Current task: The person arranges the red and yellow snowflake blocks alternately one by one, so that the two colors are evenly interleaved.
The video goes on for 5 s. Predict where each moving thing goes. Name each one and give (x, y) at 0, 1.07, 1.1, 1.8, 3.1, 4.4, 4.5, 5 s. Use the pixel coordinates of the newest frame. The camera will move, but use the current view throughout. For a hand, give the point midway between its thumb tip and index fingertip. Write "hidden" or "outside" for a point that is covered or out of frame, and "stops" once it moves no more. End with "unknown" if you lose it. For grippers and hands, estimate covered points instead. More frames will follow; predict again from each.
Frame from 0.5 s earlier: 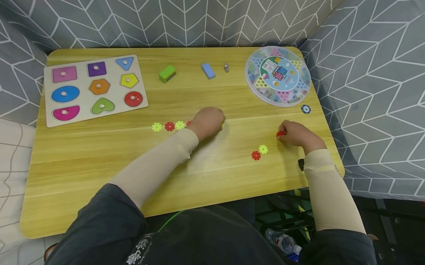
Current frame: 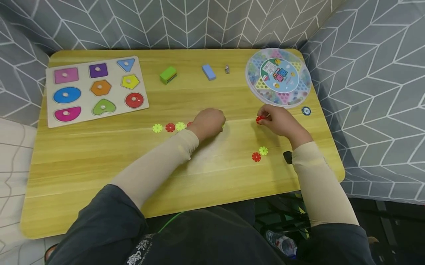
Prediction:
red snowflake block: (260, 119) (228, 125) (228, 125) (231, 126) hidden hidden hidden hidden
yellow snowflake block: (264, 151) (264, 151) (264, 151) (264, 151) (266, 147) (252, 121) (246, 122) (238, 126)
left hand: (217, 128) (218, 129) (218, 129) (226, 128) stops
right hand: (258, 121) (228, 123) (228, 122) (261, 138) (264, 149) (253, 120) (248, 120) (238, 122)

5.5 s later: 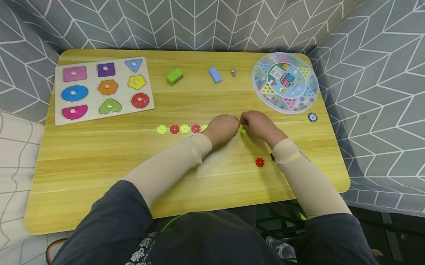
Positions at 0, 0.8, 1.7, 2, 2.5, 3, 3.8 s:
red snowflake block: (260, 162) (260, 162) (263, 160) (270, 137) (259, 128) (253, 128) hidden
left hand: (231, 130) (234, 132) (240, 128) stops
right hand: (242, 125) (266, 145) (259, 161) (266, 137) (255, 127) (250, 127) unknown

